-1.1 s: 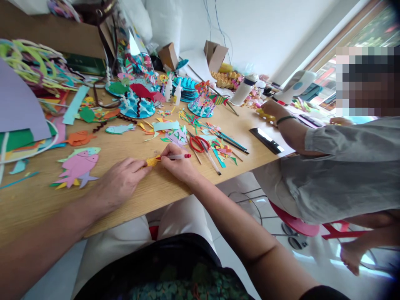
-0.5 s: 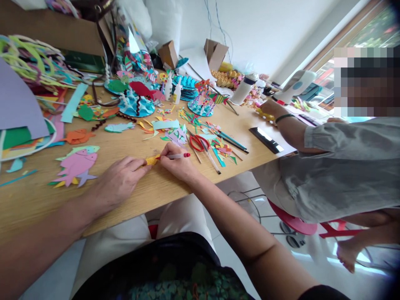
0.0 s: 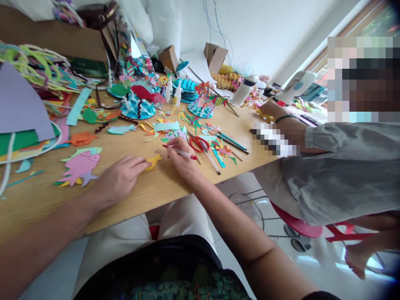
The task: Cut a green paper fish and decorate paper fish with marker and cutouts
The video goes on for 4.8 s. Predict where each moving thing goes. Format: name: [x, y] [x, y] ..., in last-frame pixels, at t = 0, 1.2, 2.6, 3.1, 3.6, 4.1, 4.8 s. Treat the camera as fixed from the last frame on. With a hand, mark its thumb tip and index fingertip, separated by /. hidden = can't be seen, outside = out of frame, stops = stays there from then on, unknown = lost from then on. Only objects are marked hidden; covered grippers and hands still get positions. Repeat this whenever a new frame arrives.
red marker pen: [182, 152] [165, 154] [166, 138] [150, 127] [153, 132] [152, 143] [153, 144]
yellow paper fish: [152, 161] [147, 160] [139, 146] [127, 136] [120, 126] [122, 130] [122, 130]
left hand: [137, 170]/[151, 165] [137, 163]/[140, 161] [134, 147]/[135, 145] [120, 134]/[118, 136] [111, 122]/[110, 122] [109, 125]/[114, 127] [109, 122]/[119, 124]
right hand: [169, 148]/[167, 148] [163, 159]/[155, 153] [149, 140]/[153, 134] [140, 131]/[138, 126] [146, 127]/[140, 124] [153, 149]/[142, 140] [151, 145]/[142, 140]

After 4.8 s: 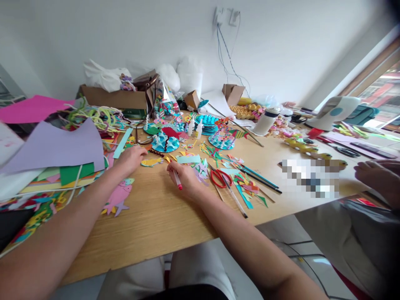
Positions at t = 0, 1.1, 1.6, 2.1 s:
red marker pen: [176, 177] [187, 211] [194, 214] [195, 216]
left hand: [143, 156]/[149, 157] [123, 198]/[122, 191] [120, 195]/[121, 192] [132, 194]/[121, 193]
right hand: [174, 178]/[167, 173] [180, 206]/[173, 206] [186, 208]/[180, 209] [187, 211]/[181, 210]

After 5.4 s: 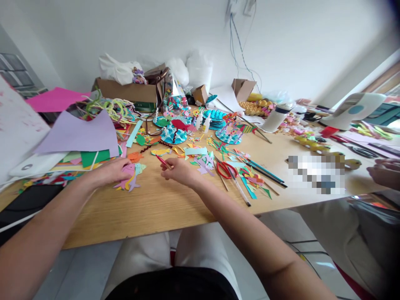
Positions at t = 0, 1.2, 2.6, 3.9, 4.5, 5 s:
red marker pen: [164, 163] [140, 161] hidden [161, 156] [163, 154] [176, 160]
light green paper fish: [139, 167] [137, 169] hidden [162, 176] [160, 177] [162, 173]
left hand: [130, 175]/[130, 170] [130, 175]/[131, 169] [134, 174]/[137, 164] [134, 167]/[134, 165] [159, 177]/[155, 169] [163, 175]/[161, 165]
right hand: [163, 175]/[161, 173] [143, 170]/[142, 169] unknown

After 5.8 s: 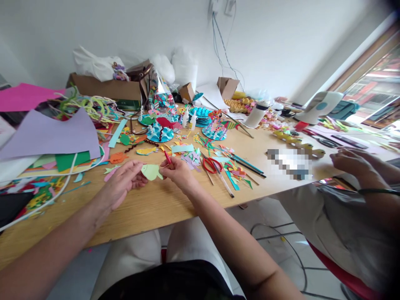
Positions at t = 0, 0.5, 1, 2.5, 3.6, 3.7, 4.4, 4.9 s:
red marker pen: [168, 158] [178, 164] [197, 168] hidden [210, 177] stops
light green paper fish: [151, 172] [141, 178] [153, 188] [157, 184] [150, 188] [151, 187] [154, 184] [152, 174]
left hand: [148, 167]/[147, 167] [143, 178]/[134, 181] [153, 188]/[140, 197] [159, 183]/[153, 186] [154, 187]/[150, 186] [156, 188]/[151, 187] [158, 187]/[153, 180] [157, 174]/[154, 168]
right hand: [158, 172]/[161, 168] [181, 169]/[179, 170] [198, 173]/[200, 171] [181, 177]/[182, 181] [222, 175]/[221, 178] [214, 174]/[213, 178] [214, 164]/[214, 163] [195, 169]/[201, 170]

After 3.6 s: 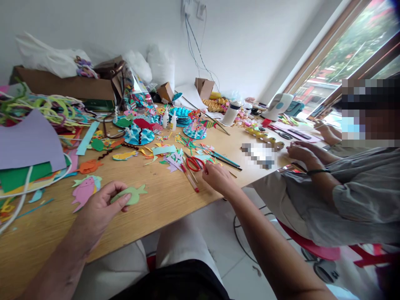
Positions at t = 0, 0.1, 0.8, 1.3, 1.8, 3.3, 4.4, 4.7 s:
light green paper fish: [130, 196] [131, 195] [135, 191] [132, 180] [137, 181] [105, 181] [123, 186] [118, 186]
red-handled scissors: [194, 163] [194, 163] [193, 161] [189, 165] [163, 180] [149, 213] [157, 188] [151, 191]
left hand: [135, 194]/[130, 194] [137, 195]/[132, 195] [140, 194]/[134, 187] [137, 180]/[133, 174] [145, 182]/[139, 177] [128, 179]/[126, 181] [141, 187]/[137, 191] [136, 183]/[129, 181]
right hand: [205, 172]/[204, 176] [197, 173]/[196, 176] [197, 163]/[196, 162] [177, 170]/[184, 170] [142, 188]/[155, 180] [132, 207]/[144, 218] [135, 194]/[146, 186] [130, 195]/[142, 190]

